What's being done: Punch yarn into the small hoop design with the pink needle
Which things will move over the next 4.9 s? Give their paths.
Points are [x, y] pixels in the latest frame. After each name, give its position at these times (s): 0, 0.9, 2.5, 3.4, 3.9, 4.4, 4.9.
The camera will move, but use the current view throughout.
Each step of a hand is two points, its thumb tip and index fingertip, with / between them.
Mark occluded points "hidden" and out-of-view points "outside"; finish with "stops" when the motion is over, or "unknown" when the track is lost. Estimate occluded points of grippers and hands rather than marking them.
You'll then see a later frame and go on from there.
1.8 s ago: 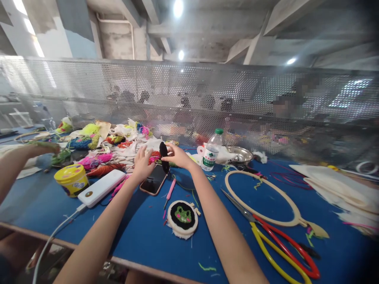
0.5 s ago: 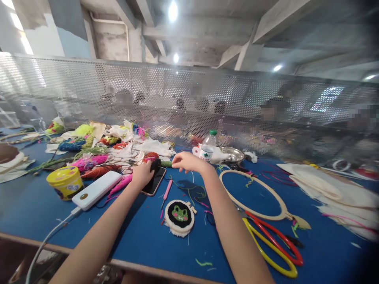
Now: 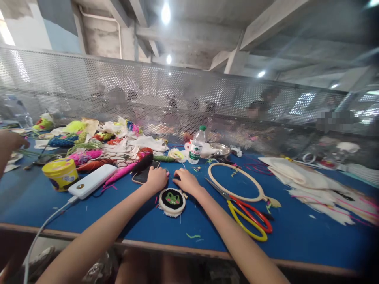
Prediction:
black yarn skein: [142, 164] [142, 164] [150, 159] [150, 159] [166, 164] [165, 171] [159, 165]
pink punch needle: [165, 180] [173, 180] [171, 184] stops
green yarn strand: [195, 173] [224, 175] [232, 181] stops
left hand: [171, 176]/[167, 179] [175, 176]/[167, 175] [148, 162]/[146, 158] [149, 162]/[147, 157] [173, 160]/[169, 161] [167, 175]/[162, 176] [162, 167]/[159, 169]
right hand: [175, 180]/[175, 179] [214, 161]/[212, 159] unknown

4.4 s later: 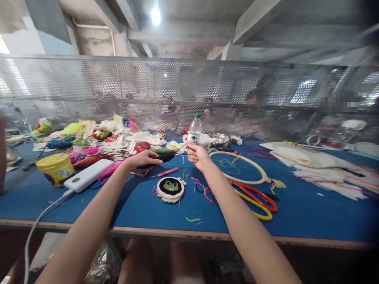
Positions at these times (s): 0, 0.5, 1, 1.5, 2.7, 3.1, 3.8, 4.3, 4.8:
black yarn skein: [160, 159] [154, 154] [161, 151] [159, 154] [159, 151] [134, 139] [153, 142] [157, 147] [155, 148]
left hand: [162, 163]/[158, 165] [157, 156]/[156, 160] [163, 154]/[164, 157] [162, 159]/[161, 161] [160, 159]/[160, 151] [140, 136]/[139, 138] [154, 147]/[156, 138] [155, 150]/[157, 142] [153, 151]/[156, 144]
right hand: [187, 142]/[187, 148] [232, 135]/[230, 133] [161, 156]/[161, 163] [189, 144]/[190, 148] [205, 140]/[210, 146] [233, 147]/[233, 148] [209, 136]/[204, 139] [194, 141]/[196, 145] [211, 139]/[210, 143]

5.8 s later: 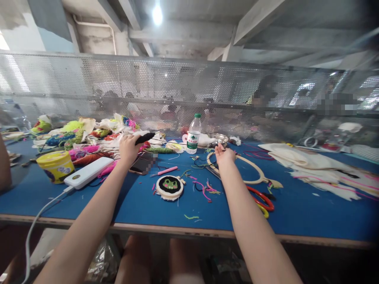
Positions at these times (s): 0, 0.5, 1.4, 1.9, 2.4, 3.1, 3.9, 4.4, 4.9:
black yarn skein: [142, 139] [161, 146] [152, 140] [135, 144] [128, 143] [141, 137] [139, 137] [138, 136] [141, 137]
red and yellow scissors: [254, 196] [254, 196] [254, 196] [254, 196] [254, 196] [254, 196] [248, 193] [290, 157] [207, 172]
left hand: [144, 143]/[142, 137] [158, 149]/[160, 142] [153, 146]/[151, 141] [136, 138]/[137, 140] [129, 134]/[132, 139] [144, 142]/[139, 140] [143, 142]/[138, 141] [142, 141]/[137, 141] [146, 142]/[140, 140]
right hand: [226, 141]/[222, 141] [164, 153]/[166, 156] [218, 138]/[215, 137] [218, 136]/[216, 142] [224, 139]/[219, 141] [244, 149]/[247, 152] [241, 189]/[257, 193] [291, 165]/[286, 154] [200, 174]/[209, 170]

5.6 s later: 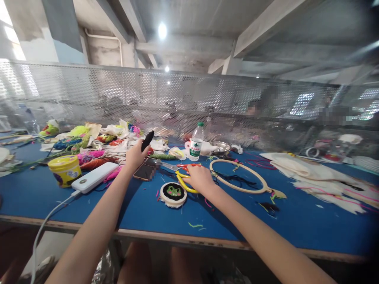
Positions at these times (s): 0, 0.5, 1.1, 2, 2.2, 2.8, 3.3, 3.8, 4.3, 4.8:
black yarn skein: [147, 141] [123, 155] [126, 156] [122, 157] [123, 158] [127, 156] stops
length of black yarn: [232, 178] [232, 178] [232, 178] [232, 178] [217, 180] [215, 177] [230, 165] [235, 169] [233, 170] [230, 170]
red and yellow scissors: [184, 174] [249, 190] [271, 196] stops
left hand: [149, 147]/[144, 143] [138, 154]/[133, 150] [140, 156]/[133, 152] [141, 159]/[138, 153] [141, 157]/[141, 151] [163, 166]/[158, 165] [162, 170]/[164, 169] [160, 168]/[164, 169] [162, 168]/[165, 167] [188, 179]/[187, 179]
right hand: [182, 178]/[189, 173] [245, 189]/[255, 192] [235, 204]/[228, 210] [210, 159]/[210, 161] [212, 166]/[211, 168] [217, 172]/[215, 171] [237, 152]/[239, 149] [204, 172]/[202, 173] [198, 177]/[199, 180] [189, 174]/[191, 176]

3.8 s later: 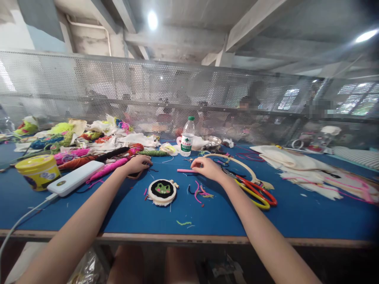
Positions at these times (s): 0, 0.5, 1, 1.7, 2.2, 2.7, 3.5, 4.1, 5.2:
length of black yarn: [221, 164] [220, 165] [215, 165] [211, 161] [220, 160] [221, 162] [219, 162] [217, 162] [219, 167]
left hand: [149, 166]/[153, 166] [151, 165]/[154, 164] [178, 176]/[177, 175] [164, 165]/[163, 164] [176, 162]/[174, 159] [179, 164]/[179, 164] [175, 160]/[175, 159] [175, 162]/[173, 162] [156, 160]/[162, 161]
right hand: [195, 168]/[193, 169] [188, 173]/[190, 176] [179, 171]/[180, 173] [209, 149]/[211, 151] [212, 147]/[213, 150] [212, 149]/[213, 151] [209, 149]/[211, 151] [205, 151]/[207, 154] [183, 163]/[181, 164]

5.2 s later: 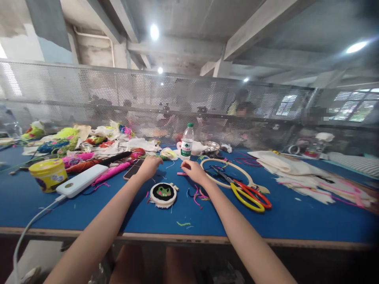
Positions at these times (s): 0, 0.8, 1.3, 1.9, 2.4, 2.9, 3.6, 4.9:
pink punch needle: [184, 174] [173, 170] [172, 170] [174, 169] [173, 171] [173, 172] [177, 169] [175, 162]
left hand: [158, 164]/[163, 165] [170, 170]/[171, 171] [169, 169]/[171, 172] [170, 170]/[171, 173] [172, 169]/[171, 172] [171, 170]/[168, 173] [165, 167]/[165, 169] [168, 163]/[169, 167]
right hand: [183, 167]/[182, 168] [173, 172]/[171, 172] [174, 172]/[173, 173] [174, 172]/[175, 172] [172, 171]/[175, 171] [171, 170]/[176, 171] [174, 168]/[179, 170] [172, 166]/[170, 164]

